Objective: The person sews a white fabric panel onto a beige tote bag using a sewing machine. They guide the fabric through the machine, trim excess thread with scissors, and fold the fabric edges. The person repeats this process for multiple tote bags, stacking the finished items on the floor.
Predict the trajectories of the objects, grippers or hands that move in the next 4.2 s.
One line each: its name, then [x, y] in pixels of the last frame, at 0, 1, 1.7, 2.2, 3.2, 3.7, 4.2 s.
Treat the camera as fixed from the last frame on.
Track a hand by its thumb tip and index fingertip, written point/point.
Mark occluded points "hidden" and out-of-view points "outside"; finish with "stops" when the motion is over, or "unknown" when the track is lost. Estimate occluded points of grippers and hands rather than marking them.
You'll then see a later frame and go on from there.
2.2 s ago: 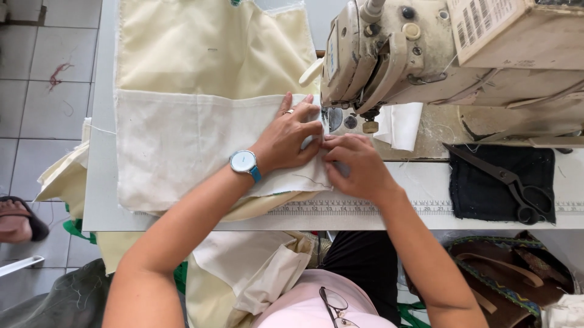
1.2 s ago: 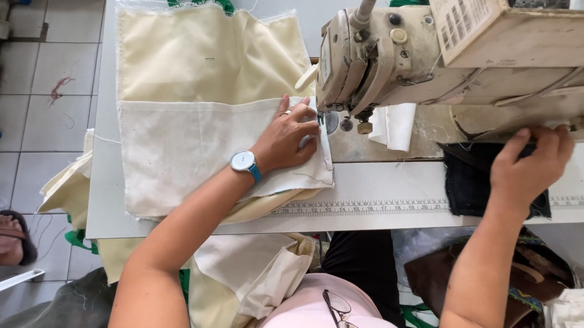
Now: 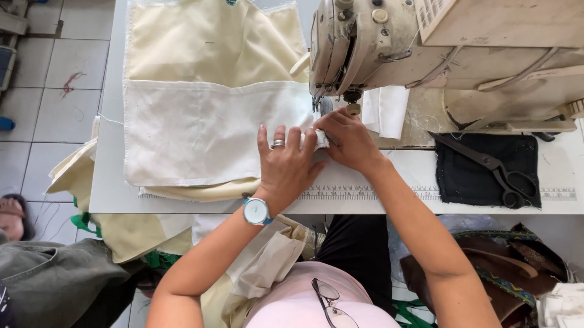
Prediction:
beige tote bag with white panel and green handles: [219, 89] [215, 66] [220, 34] [222, 29] [222, 14] [167, 23] [137, 154]
left hand: [323, 161]/[311, 133] [311, 164]/[319, 140] [303, 133]/[300, 126] [304, 132]/[301, 123] [303, 108]/[308, 86] [276, 85]/[269, 63] [277, 157]/[255, 129]
right hand: [325, 137]/[314, 130] [327, 145]/[315, 129] [444, 137]/[435, 133] [503, 142]/[499, 132] unknown

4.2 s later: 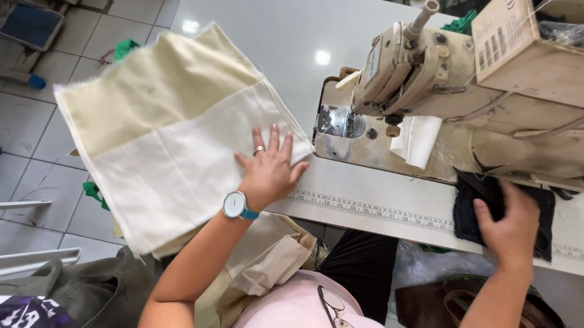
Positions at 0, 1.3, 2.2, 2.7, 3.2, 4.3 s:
beige tote bag with white panel and green handles: [175, 129] [177, 150] [174, 159] [178, 161] [24, 228] outside
beige tote bag with white panel and green handles: [260, 264] [260, 264] [260, 264] [260, 264] [260, 264] [222, 283]
large black scissors: [488, 193] [372, 183] [366, 177] [475, 179] [492, 213] [498, 194]
left hand: [306, 158]/[288, 128] [256, 108]/[260, 108] [271, 165]/[267, 162] [271, 216]/[267, 181] outside outside
right hand: [491, 198]/[512, 182] [329, 153]/[337, 158] [317, 148]/[329, 151] [461, 175]/[462, 162] [462, 188]/[466, 180] [276, 159]/[286, 173]

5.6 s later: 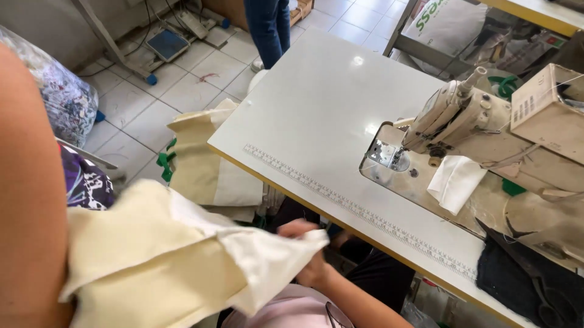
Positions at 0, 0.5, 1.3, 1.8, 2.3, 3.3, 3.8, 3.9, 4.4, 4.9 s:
beige tote bag with white panel and green handles: [196, 264] [210, 322] [197, 302] [188, 290] [188, 290] [188, 290] hidden hidden hidden hidden
beige tote bag with white panel and green handles: [205, 164] [205, 164] [205, 164] [205, 164] [196, 149] [203, 73] [384, 17] [390, 18] [340, 94] [300, 100]
left hand: [183, 282]/[184, 280] [167, 318]/[166, 324] [191, 302]/[183, 307] [254, 211]/[246, 199] [250, 201]/[255, 189] [220, 65]/[242, 48] [305, 150]/[295, 137] [308, 145]/[303, 133] [318, 149]/[323, 132] [270, 124]/[264, 110]
right hand: [308, 245]/[283, 238] [268, 265]/[260, 262] [299, 253]/[291, 248] [322, 262]/[315, 258] [333, 266]/[326, 264] [334, 252]/[323, 245] [336, 232]/[336, 220] [310, 248]/[312, 224] [353, 208]/[363, 190] [392, 237]/[403, 221]

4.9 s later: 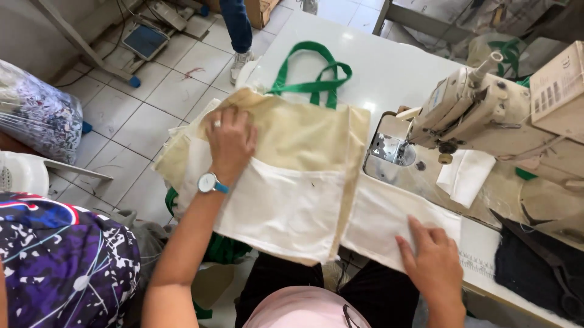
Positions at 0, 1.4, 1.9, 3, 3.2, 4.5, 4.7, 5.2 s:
beige tote bag with white panel and green handles: [274, 171] [286, 135] [288, 136] [291, 143] [291, 141] [298, 151] stops
left hand: [259, 130]/[251, 115] [349, 192]/[349, 185] [351, 190]/[366, 175] [355, 195]/[367, 174] [357, 195]/[369, 174] [364, 210]/[373, 192] [363, 209]/[370, 192] [366, 183]/[374, 176]
right hand: [399, 239]/[409, 220] [347, 209]/[356, 184] [353, 218]/[359, 192] [415, 196]/[421, 183] [399, 167]/[408, 155] [399, 225]/[400, 200] [389, 221]/[394, 200] [374, 214]/[382, 199]

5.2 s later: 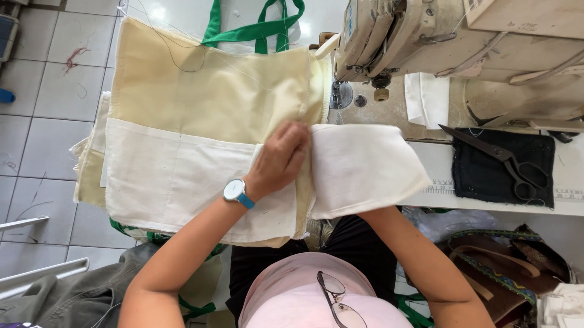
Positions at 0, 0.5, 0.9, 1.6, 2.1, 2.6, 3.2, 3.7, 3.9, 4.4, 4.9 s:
beige tote bag with white panel and green handles: [214, 139] [214, 143] [216, 141] [214, 140] [213, 141] [213, 141] [213, 143] [213, 142] [217, 156] stops
large black scissors: [505, 157] [505, 157] [505, 157] [505, 157] [505, 157] [514, 156] [385, 155] [411, 161] [395, 175] [317, 204] [480, 153]
left hand: [306, 150]/[312, 139] [327, 141]/[328, 163] [317, 162]/[315, 154] [310, 163]/[312, 153] [320, 138]/[319, 137] [318, 127]/[314, 126] [315, 140]/[312, 140] [308, 171]/[307, 160] [291, 139]/[285, 139] [243, 222]/[227, 231] outside
right hand: [327, 176]/[330, 155] [314, 173]/[317, 159] [312, 178]/[316, 150] [329, 126]/[325, 122] [354, 151]/[349, 146] [494, 143]/[496, 137] [346, 143]/[355, 143] [375, 149]/[380, 148] [361, 170]/[365, 168] [280, 221]/[294, 207] [425, 138]/[418, 121]

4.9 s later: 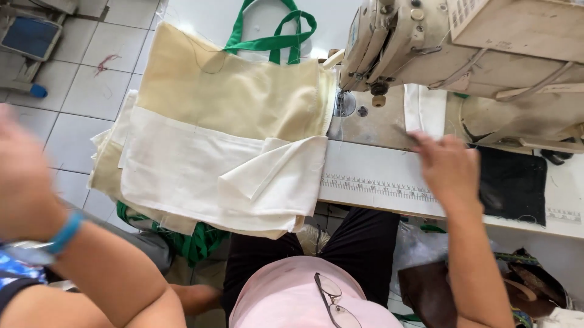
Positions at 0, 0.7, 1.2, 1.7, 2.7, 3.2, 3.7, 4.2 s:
beige tote bag with white panel and green handles: [228, 132] [228, 131] [225, 129] [224, 129] [239, 114] [243, 105] stops
large black scissors: [470, 164] [490, 169] stops
left hand: [7, 111]/outside [307, 143]/[305, 139] [312, 142]/[316, 142] [305, 138]/[319, 129] [330, 129]/[328, 118] [332, 119]/[334, 108] stops
right hand: [419, 146]/[413, 131] [323, 167]/[320, 159] [342, 169]/[336, 160] [325, 158]/[316, 147] [347, 137]/[335, 125] [347, 130]/[339, 116] [379, 107]/[371, 100] [365, 110]/[366, 99]

